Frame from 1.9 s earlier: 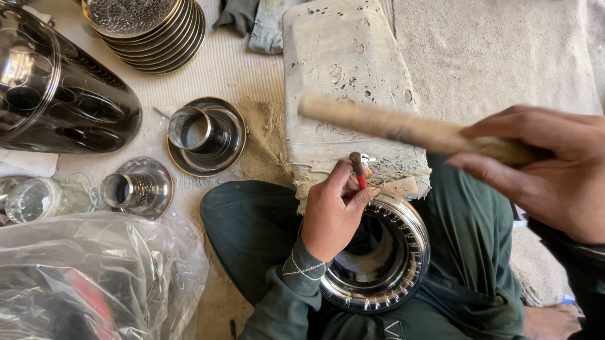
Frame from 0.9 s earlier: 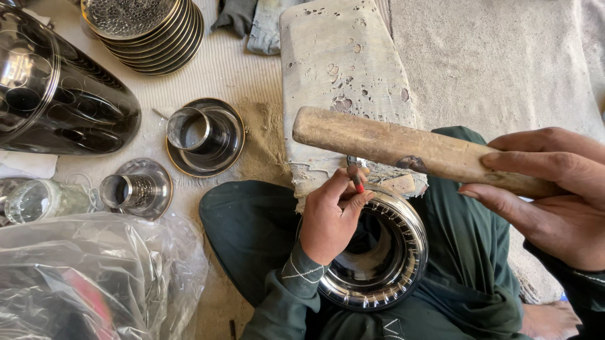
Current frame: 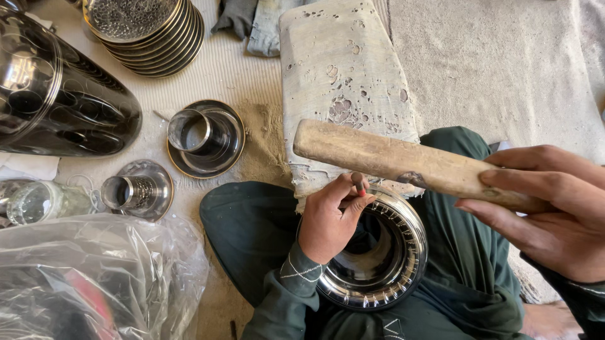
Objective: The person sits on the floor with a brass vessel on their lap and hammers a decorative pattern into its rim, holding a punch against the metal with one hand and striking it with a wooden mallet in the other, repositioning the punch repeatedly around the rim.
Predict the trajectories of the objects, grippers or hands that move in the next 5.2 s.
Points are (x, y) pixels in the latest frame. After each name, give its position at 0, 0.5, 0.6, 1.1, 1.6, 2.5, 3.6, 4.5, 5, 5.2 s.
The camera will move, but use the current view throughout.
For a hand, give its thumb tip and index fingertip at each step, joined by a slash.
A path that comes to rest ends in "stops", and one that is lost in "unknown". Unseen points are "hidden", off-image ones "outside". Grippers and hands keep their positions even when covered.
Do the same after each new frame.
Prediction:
wooden mallet stick: (423, 167) (422, 187) (427, 196) (431, 201) (432, 206) (442, 165) (421, 126) (420, 156) (411, 168) (406, 185)
metal punch with red band: (360, 188) hidden hidden hidden (348, 206) (321, 164) (338, 156) (334, 163) (339, 175) (341, 180)
left hand: (373, 198)/(363, 191) (372, 200)/(365, 192) (373, 202)/(372, 190) (371, 205)/(373, 190) (370, 198)/(369, 186) (340, 176)/(327, 157) (349, 171)/(340, 156) (348, 175)/(338, 160) (352, 183)/(343, 165) (353, 187)/(344, 173)
right hand: (464, 210)/(479, 175) (469, 230)/(481, 201) (471, 233)/(487, 196) (476, 243)/(493, 207) (469, 256)/(498, 226) (475, 205)/(485, 188) (458, 155)/(470, 133) (450, 185)/(464, 161) (449, 203)/(469, 179) (445, 218)/(466, 195)

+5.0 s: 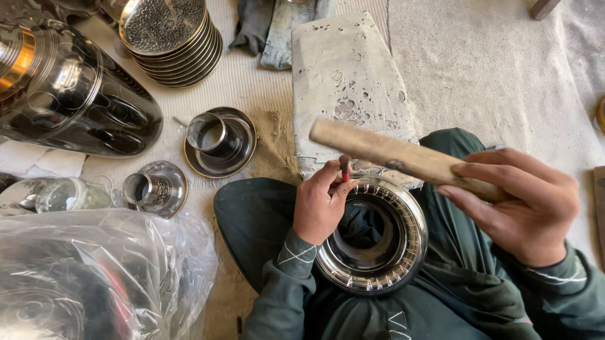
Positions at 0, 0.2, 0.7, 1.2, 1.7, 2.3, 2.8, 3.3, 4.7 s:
wooden mallet stick: (409, 160) (405, 175) (395, 190) (419, 171) (428, 138) (431, 143) (436, 140) (425, 163) (423, 183)
metal punch with red band: (345, 172) (346, 176) (343, 167) (339, 159) (352, 152) (349, 152) (352, 157) (347, 159) (349, 175)
left hand: (357, 179)/(348, 162) (358, 183)/(349, 169) (358, 190)/(354, 183) (352, 173)/(343, 149) (357, 172)/(357, 145) (357, 172)/(355, 147) (358, 175)/(356, 149) (357, 175)/(351, 155) (358, 183)/(349, 167)
right hand: (443, 189)/(460, 167) (441, 204)/(459, 182) (433, 225)/(458, 206) (449, 202)/(468, 183) (454, 172)/(464, 160) (459, 173)/(470, 164) (460, 178)/(472, 164) (463, 186)/(477, 175) (461, 213)/(479, 198)

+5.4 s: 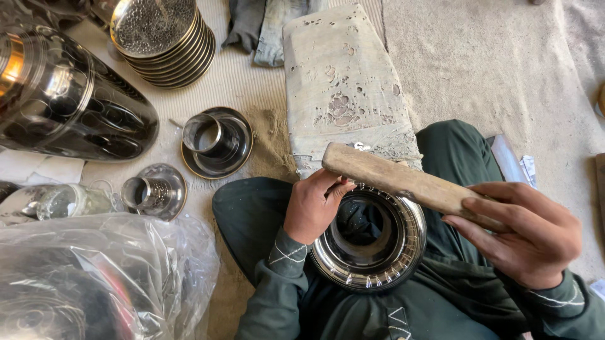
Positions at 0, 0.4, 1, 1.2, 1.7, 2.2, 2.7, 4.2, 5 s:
wooden mallet stick: (416, 188) (420, 189) (410, 141) (390, 119) (350, 106) (353, 120) (346, 112) (362, 141) (361, 139)
metal punch with red band: (344, 179) (334, 171) (321, 160) (317, 160) (320, 158) (322, 159) (321, 159) (328, 166) (328, 168)
left hand: (354, 184)/(344, 175) (355, 186)/(345, 178) (340, 167)/(323, 154) (337, 166)/(320, 154) (339, 164)/(322, 154) (340, 166)/(325, 153) (341, 167)/(325, 155) (343, 170)/(329, 166) (345, 175)/(330, 172)
right hand: (452, 220)/(474, 197) (454, 226)/(480, 203) (448, 168)/(462, 148) (424, 136)/(429, 116) (375, 122)/(380, 100) (376, 131)/(380, 106) (375, 134)/(381, 110) (390, 158)/(396, 142) (396, 175)/(409, 152)

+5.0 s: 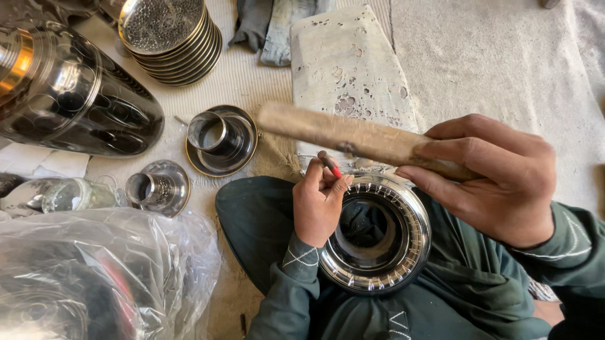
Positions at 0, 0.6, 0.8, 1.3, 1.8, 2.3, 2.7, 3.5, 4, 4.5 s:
wooden mallet stick: (369, 142) (376, 168) (380, 171) (379, 176) (386, 184) (392, 198) (442, 182) (439, 193) (436, 210) (447, 199)
metal punch with red band: (334, 169) (340, 179) (341, 180) hidden hidden hidden (267, 205) (276, 197) (283, 187) (278, 187)
round metal vessel with patterned rim: (372, 233) (372, 233) (372, 233) (372, 233) (372, 233) (372, 233) (372, 233) (354, 237) stops
left hand: (350, 176)/(335, 173) (353, 181)/(340, 180) (354, 183)/(341, 181) (352, 185)/(343, 173) (353, 188)/(348, 178) (350, 190)/(347, 184) (281, 202)/(277, 195) (273, 194)/(283, 186) (279, 184)/(289, 176) (277, 185)/(286, 179)
right hand: (403, 178)/(417, 156) (411, 196)/(427, 171) (416, 203)/(430, 177) (417, 211)/(438, 185) (425, 219)/(445, 198) (429, 232)/(451, 207) (434, 217)/(449, 207) (420, 239)/(421, 231) (414, 258)/(421, 245) (425, 244)/(428, 240)

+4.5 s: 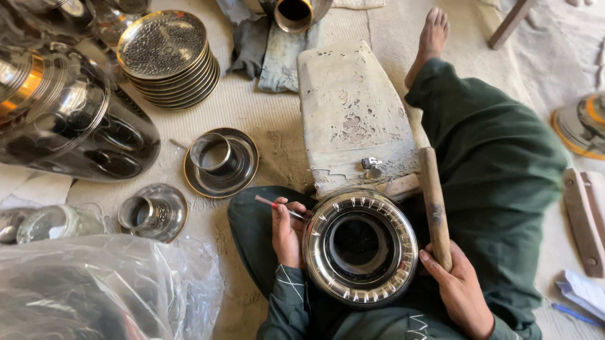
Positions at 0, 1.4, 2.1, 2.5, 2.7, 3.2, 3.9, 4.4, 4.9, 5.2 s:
wooden mallet stick: (436, 210) (479, 221) (428, 140) (418, 138) (417, 138) (413, 155) (418, 169) (414, 203) (443, 155) (427, 161)
metal punch with red band: (279, 207) (352, 173) (379, 162) (377, 163) (375, 163) (375, 166) (375, 185) (378, 172) (381, 160) (388, 167)
round metal vessel with patterned rim: (360, 247) (380, 242) stops
left hand: (278, 205)/(286, 198) (366, 187)/(359, 174) (382, 182)/(389, 152) (382, 180)/(377, 153) (381, 180)/(376, 158) (381, 180)/(376, 163) (381, 193)/(376, 179) (367, 202)/(377, 192) (383, 181)/(387, 152) (385, 184)/(396, 157)
right hand: (421, 253)/(423, 249) (441, 227)/(441, 221) (435, 175)/(446, 169) (447, 163)/(446, 153) (452, 161)/(445, 149) (461, 166)/(452, 158) (461, 183)/(449, 161) (448, 200)/(449, 179) (447, 182)/(453, 175) (446, 182)/(450, 175)

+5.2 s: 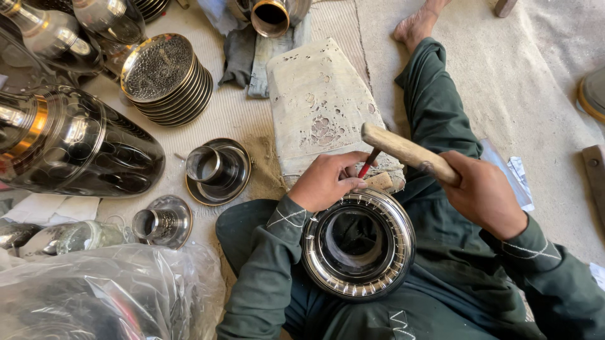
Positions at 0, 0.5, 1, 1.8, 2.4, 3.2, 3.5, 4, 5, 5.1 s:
wooden mallet stick: (412, 155) (424, 146) (430, 146) (414, 159) (416, 165) (409, 182) (431, 183) (422, 189) (381, 126) (376, 137)
metal punch with red band: (367, 165) (365, 164) (365, 167) (359, 167) (357, 173) (354, 189) (358, 185) (359, 192) (335, 164) (334, 164)
left hand: (365, 183)/(374, 155) (364, 182)/(368, 153) (365, 187)/(369, 159) (363, 186)/(361, 162) (362, 188)/(361, 162) (362, 195)/(358, 176) (362, 196)/(359, 179) (360, 200)/(360, 182) (351, 175)/(339, 157) (350, 174)/(338, 158)
right hand: (434, 175)/(438, 167) (435, 172)/(438, 164) (434, 178)/(433, 168) (447, 178)/(446, 166) (449, 183)/(447, 169) (458, 199)/(445, 177) (453, 201)/(442, 177) (448, 201)/(445, 181) (411, 155)/(405, 124) (403, 155)/(398, 125)

